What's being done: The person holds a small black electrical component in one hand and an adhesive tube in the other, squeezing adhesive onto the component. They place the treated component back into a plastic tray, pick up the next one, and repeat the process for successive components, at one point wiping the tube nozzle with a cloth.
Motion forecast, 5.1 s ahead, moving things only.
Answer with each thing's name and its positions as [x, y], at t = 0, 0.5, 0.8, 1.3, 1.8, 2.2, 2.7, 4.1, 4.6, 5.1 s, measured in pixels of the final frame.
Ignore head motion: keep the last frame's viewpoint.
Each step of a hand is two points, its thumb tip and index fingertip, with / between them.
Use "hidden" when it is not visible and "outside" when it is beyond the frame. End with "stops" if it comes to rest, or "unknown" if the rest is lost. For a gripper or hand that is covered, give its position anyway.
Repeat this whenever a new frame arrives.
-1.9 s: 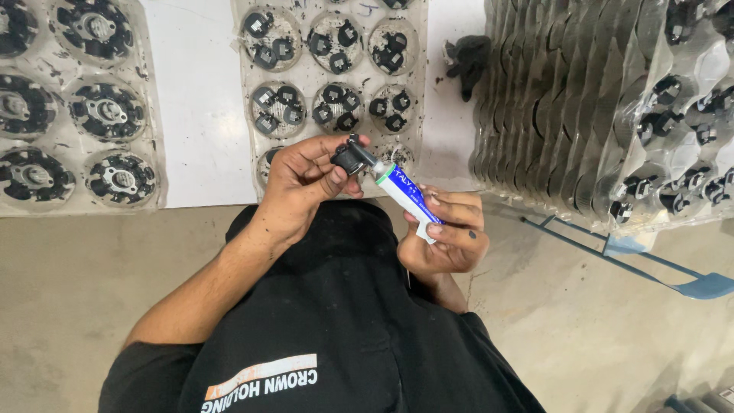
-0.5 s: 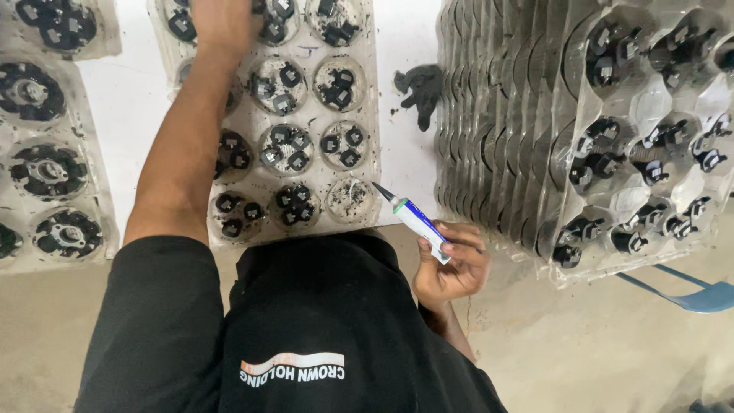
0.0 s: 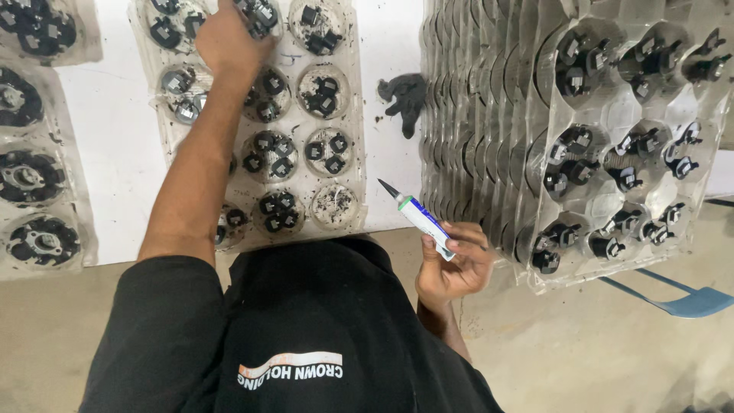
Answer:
blue and white adhesive tube: [424, 223] [410, 208] [369, 234] [328, 271] [311, 274] [312, 272] [320, 264] [399, 239] [418, 232] [447, 227]
small black electrical component: [259, 16] [249, 101] [229, 198] [188, 255] [172, 254] [175, 243] [208, 249] [243, 40] hidden hidden
left hand: [280, 32]/[242, 5] [259, 100]/[257, 72] [270, 196]/[258, 152] [253, 233]/[248, 188] [246, 237]/[239, 190] [246, 232]/[239, 184] [256, 238]/[269, 200] [268, 41]/[235, 30] [318, 61]/[301, 36] [342, 85]/[331, 70]
right hand: [427, 235]/[453, 244] [424, 221]/[439, 212] [371, 246]/[404, 245] [334, 271]/[360, 301] [320, 272]/[335, 307] [321, 270]/[334, 306] [324, 267]/[350, 297] [401, 250]/[423, 267] [418, 243]/[442, 256] [450, 241]/[474, 243]

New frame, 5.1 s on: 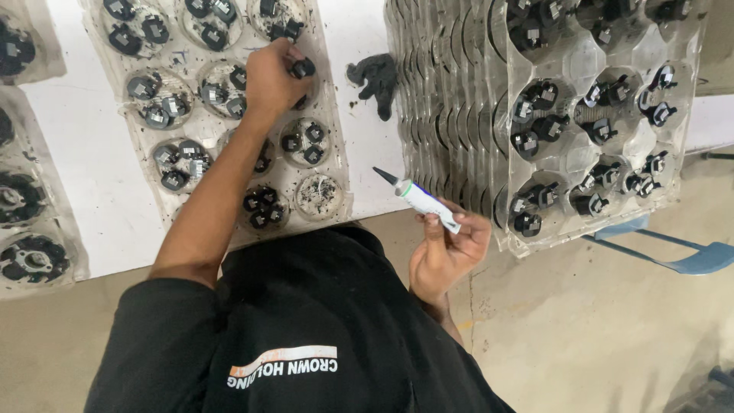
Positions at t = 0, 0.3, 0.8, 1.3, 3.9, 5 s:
blue and white adhesive tube: [428, 203] [408, 192] [348, 235] [321, 248] [428, 229] [355, 244]
small black electrical component: [303, 69] [285, 124] [252, 195] [230, 208] [290, 67] [292, 66]
small black electrical component: [281, 94] [281, 94] [281, 94] [281, 94] hidden [257, 192]
left hand: [311, 74]/[298, 60] [301, 135]/[277, 108] [275, 209]/[260, 168] [256, 220]/[240, 178] [279, 84]/[287, 64] [266, 207]/[230, 168]
right hand: [433, 216]/[457, 216] [415, 209]/[436, 199] [357, 240]/[383, 263] [339, 248]/[351, 280] [430, 239]/[460, 251] [358, 250]/[392, 271]

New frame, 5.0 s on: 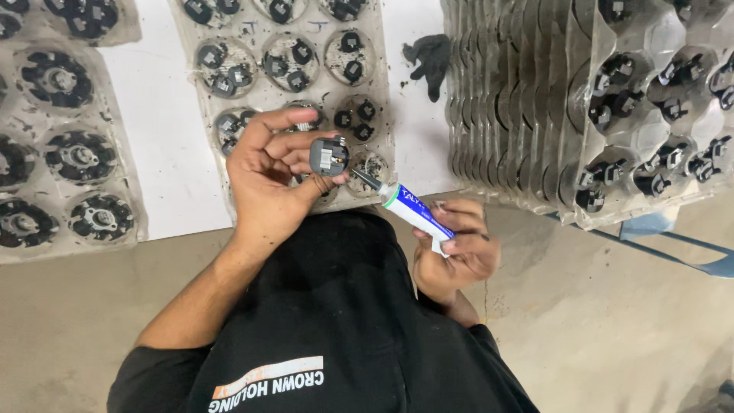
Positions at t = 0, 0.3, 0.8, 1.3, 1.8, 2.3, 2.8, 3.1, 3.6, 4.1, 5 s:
blue and white adhesive tube: [416, 213] [391, 220] [372, 221] [374, 212] [383, 209] [393, 207] [456, 198] [460, 194] [472, 187] [473, 176] [403, 214]
small black electrical component: [329, 156] [308, 164] [296, 166] [300, 163] [315, 173] [320, 170] [336, 68] [327, 62] [331, 59] stops
small black electrical component: [353, 70] [353, 70] [353, 70] [353, 70] [353, 70] [353, 70] [353, 70] [353, 70] [357, 65] [351, 99] [333, 162]
left hand: [337, 171]/[310, 130] [318, 177]/[310, 135] [304, 183]/[296, 142] [313, 182]/[306, 135] [311, 190]/[325, 154] [307, 180]/[339, 156] [349, 78]/[331, 56] [332, 69]/[324, 51] [373, 59]/[343, 39] [354, 112]/[342, 92] [336, 176]/[335, 134]
right hand: [418, 220]/[454, 240] [394, 221]/[423, 248] [382, 219]/[400, 252] [383, 215]/[404, 245] [384, 212]/[413, 242] [400, 212]/[423, 238] [456, 207]/[487, 225] [462, 204]/[492, 219] [475, 198]/[503, 211] [483, 186]/[501, 185] [410, 214]/[436, 243]

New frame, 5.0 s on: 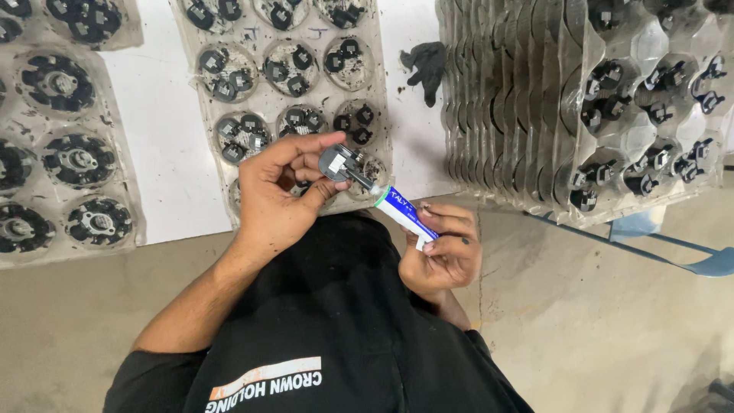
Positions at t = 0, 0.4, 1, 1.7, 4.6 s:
blue and white adhesive tube: [404, 215] [398, 219] [414, 215] [401, 210] [435, 182]
small black electrical component: [337, 163] [331, 167] [339, 175] [337, 180] [351, 76]
left hand: [338, 178]/[338, 136] [337, 185]/[335, 142] [344, 192]/[346, 151] [331, 193]/[342, 162] [326, 49]/[315, 14]
right hand: [411, 215]/[436, 242] [410, 219]/[426, 251] [415, 221]/[446, 244] [406, 212]/[432, 237] [442, 193]/[461, 196]

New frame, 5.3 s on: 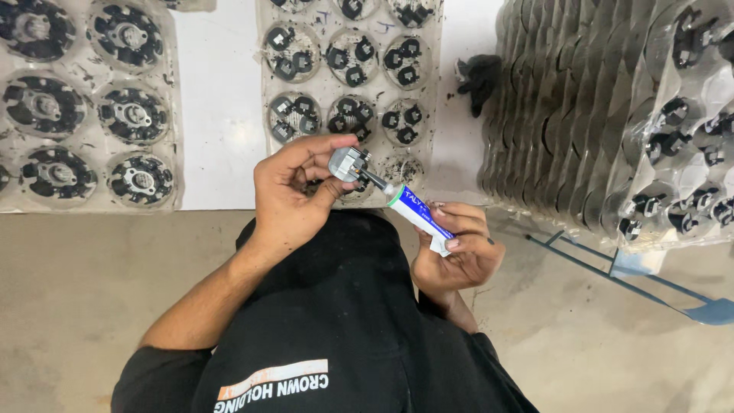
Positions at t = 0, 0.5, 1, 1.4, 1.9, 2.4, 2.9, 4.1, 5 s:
blue and white adhesive tube: [420, 216] [396, 223] [393, 221] [395, 211] [405, 207] [410, 206] [443, 208] [476, 181] [459, 187]
small black electrical component: [347, 164] [333, 172] [327, 165] [336, 166] [348, 177] [350, 174] [310, 53] outside outside
small black electrical component: hidden hidden hidden hidden hidden hidden hidden [394, 14] [392, 141]
left hand: [346, 175]/[350, 138] [334, 186]/[337, 143] [331, 184]/[332, 139] [340, 181]/[343, 146] [342, 190]/[354, 160] [340, 183]/[360, 159] [326, 65]/[316, 41] [405, 25]/[382, 13] [402, 161]/[401, 118]
right hand: [418, 218]/[458, 238] [408, 221]/[420, 252] [407, 222]/[416, 251] [403, 218]/[422, 242] [409, 212]/[432, 238] [412, 207]/[434, 234] [442, 213]/[467, 232] [477, 194]/[500, 200] [458, 194]/[486, 215]

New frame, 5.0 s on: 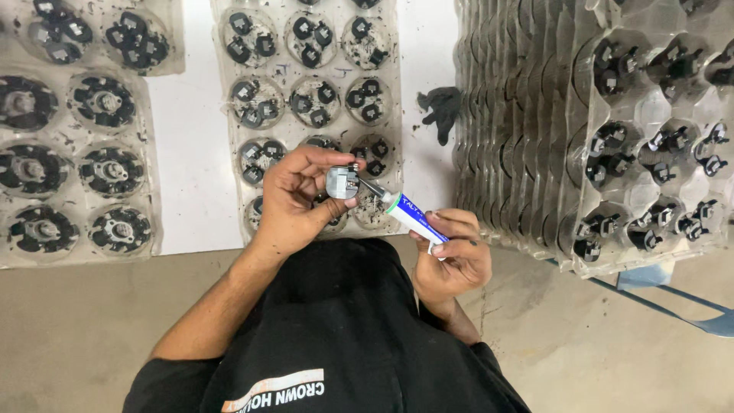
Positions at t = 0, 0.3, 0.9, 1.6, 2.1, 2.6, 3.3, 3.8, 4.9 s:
blue and white adhesive tube: [415, 219] [398, 237] [386, 242] [388, 235] [399, 230] [397, 227] [449, 229] [464, 215] [420, 232]
small black electrical component: [342, 181] [326, 193] [321, 193] [325, 185] [346, 200] [338, 197] [354, 51] hidden hidden
small black electrical component: [377, 56] [377, 56] [377, 56] [377, 56] [377, 56] [377, 56] [377, 56] hidden [348, 184]
left hand: [355, 199]/[347, 160] [332, 204]/[330, 167] [324, 208]/[323, 169] [333, 204]/[328, 161] [338, 213]/[349, 182] [333, 209]/[348, 183] [370, 61]/[348, 44] unknown
right hand: [416, 225]/[442, 245] [399, 236]/[428, 264] [397, 240]/[408, 270] [396, 234]/[413, 265] [402, 231]/[423, 262] [400, 229]/[422, 257] [449, 236]/[472, 253] [464, 225]/[485, 237] [418, 230]/[447, 259]

